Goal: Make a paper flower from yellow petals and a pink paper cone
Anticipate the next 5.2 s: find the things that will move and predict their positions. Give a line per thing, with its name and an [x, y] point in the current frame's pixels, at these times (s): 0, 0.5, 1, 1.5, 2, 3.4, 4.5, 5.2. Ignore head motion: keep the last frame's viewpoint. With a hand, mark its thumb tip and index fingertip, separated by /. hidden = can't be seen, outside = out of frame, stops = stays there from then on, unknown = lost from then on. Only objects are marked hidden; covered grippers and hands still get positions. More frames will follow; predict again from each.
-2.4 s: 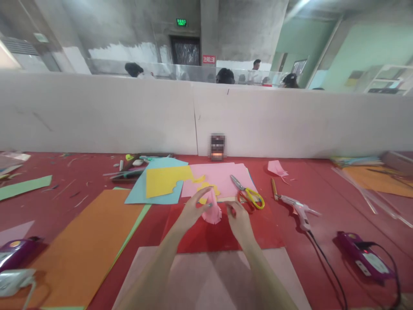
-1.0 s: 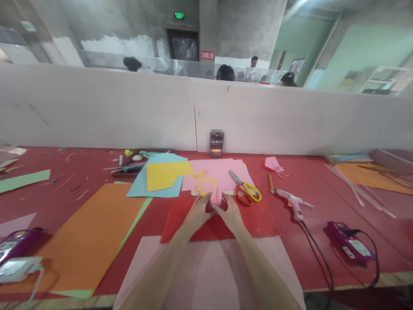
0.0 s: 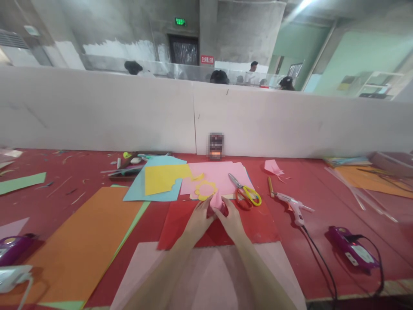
pink paper cone: [216, 201] [213, 198] [206, 195] [208, 200] [209, 200] [217, 203] [219, 204] [213, 203]
left hand: [214, 214]/[215, 196] [214, 205]/[211, 198] [205, 198]/[204, 192] [208, 200]/[207, 193] [209, 201]/[208, 194] [214, 204]/[215, 199] [199, 196]/[205, 192] [192, 194]/[198, 191]
right hand: [216, 208]/[218, 197] [221, 205]/[222, 194] [212, 213]/[213, 211] [217, 209]/[215, 202] [220, 206]/[219, 207] [218, 208]/[217, 203] [221, 207]/[221, 206] [222, 207]/[223, 209]

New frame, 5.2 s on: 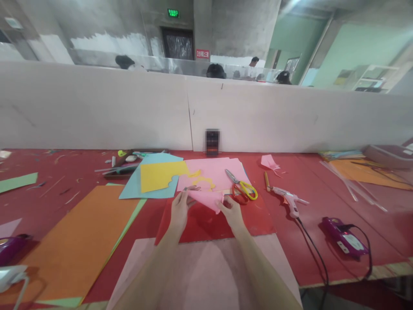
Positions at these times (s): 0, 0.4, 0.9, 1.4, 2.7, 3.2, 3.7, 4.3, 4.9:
yellow-handled scissors: [243, 185] [243, 185] [243, 185] [243, 185] [243, 185] [239, 183] [248, 180] [251, 182] [251, 182]
red-handled scissors: [238, 193] [238, 193] [238, 193] [238, 193] [238, 193] [238, 193] [245, 186] stops
left hand: [188, 190]/[194, 188] [190, 191]/[196, 189] [187, 190]/[194, 188] [192, 191]/[197, 186] [214, 211]/[210, 191] [214, 211]/[211, 190] [214, 210]/[211, 191] [219, 215]/[213, 190] [213, 215]/[213, 190]
right hand: [218, 202]/[219, 204] [217, 204]/[217, 204] [217, 203]/[218, 206] [218, 202]/[219, 205] [232, 201]/[227, 196] [242, 191]/[244, 182] [252, 187]/[253, 183] [290, 207]/[294, 200] [265, 194]/[265, 187]

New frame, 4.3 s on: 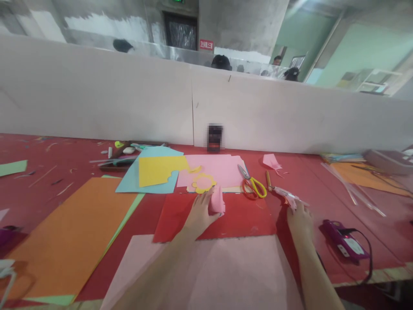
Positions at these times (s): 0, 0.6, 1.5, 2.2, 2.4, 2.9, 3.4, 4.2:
yellow paper petal ring: [203, 183] [203, 183] [203, 183] [205, 184] [205, 182] [226, 161] [218, 209] [219, 212]
left hand: [219, 213]/[214, 187] [213, 213]/[214, 188] [206, 197]/[203, 183] [196, 184]/[193, 184] [197, 180]/[197, 181] [211, 158]/[208, 160] [207, 201]/[205, 205] [217, 219]/[215, 198]
right hand: [290, 207]/[295, 200] [268, 194]/[267, 187] [227, 201]/[223, 198] [226, 201]/[222, 201] [227, 200]/[222, 200] [234, 195]/[230, 193] [237, 196]/[233, 196] [228, 210]/[227, 207]

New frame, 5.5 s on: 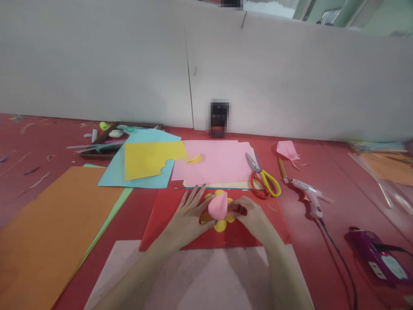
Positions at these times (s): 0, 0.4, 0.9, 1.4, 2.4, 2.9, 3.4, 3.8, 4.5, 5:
pink hot glue gun: [311, 192] [311, 192] [311, 192] [311, 192] [311, 192] [311, 192] [303, 190] [314, 187] [274, 186] [278, 195]
right hand: [234, 213]/[230, 211] [227, 216]/[233, 215] [228, 216]/[231, 215] [238, 201]/[236, 205] [233, 206]/[233, 208] [318, 200]/[320, 199] [301, 192]/[303, 196] [315, 196]/[318, 194] [266, 193]/[274, 196] [268, 206]/[278, 207]

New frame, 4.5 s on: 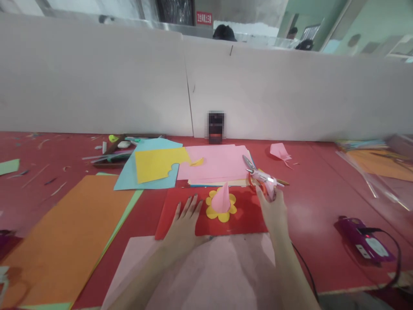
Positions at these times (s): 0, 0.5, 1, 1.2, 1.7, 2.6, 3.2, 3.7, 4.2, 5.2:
pink paper cone: [221, 200] [221, 200] [221, 200] [221, 200] [221, 200] [220, 193] [221, 194] [221, 193] stops
yellow paper petal ring: [221, 207] [221, 207] [221, 207] [221, 207] [221, 207] [220, 200] [221, 201] [221, 199] stops
pink hot glue gun: [268, 183] [272, 191] [273, 191] [278, 190] [279, 188] [266, 200] [262, 201] [262, 201] [261, 201] [253, 202]
left hand: [209, 233]/[203, 202] [210, 231]/[206, 202] [178, 205]/[170, 192] [176, 205]/[169, 192] [172, 203]/[169, 190] [219, 218]/[219, 218] [223, 217]/[221, 215] [220, 213]/[220, 219] unknown
right hand: [261, 189]/[268, 192] [264, 200]/[273, 202] [266, 199]/[274, 201] [271, 199]/[277, 203] [273, 198]/[278, 201] [261, 209]/[271, 203] [257, 211]/[267, 204] [258, 212]/[268, 204] [258, 212]/[267, 205] [251, 214]/[259, 206]

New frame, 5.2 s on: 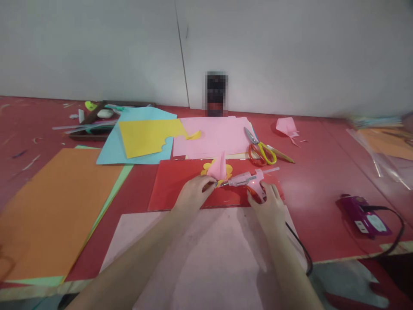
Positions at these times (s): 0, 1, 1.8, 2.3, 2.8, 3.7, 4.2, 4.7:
pink hot glue gun: [254, 180] [256, 180] [268, 178] stops
left hand: [213, 186]/[217, 185] [216, 187]/[219, 187] [218, 191]/[221, 189] [218, 191]/[222, 188] [217, 191]/[221, 189] [208, 178]/[206, 177] [224, 152]/[221, 146] [221, 147]/[222, 148]
right hand: [251, 192]/[259, 184] [254, 192]/[261, 184] [264, 189]/[275, 182] [264, 189]/[275, 183] [263, 188]/[275, 182] [263, 188]/[274, 182] [262, 187]/[272, 182] [261, 188]/[270, 182]

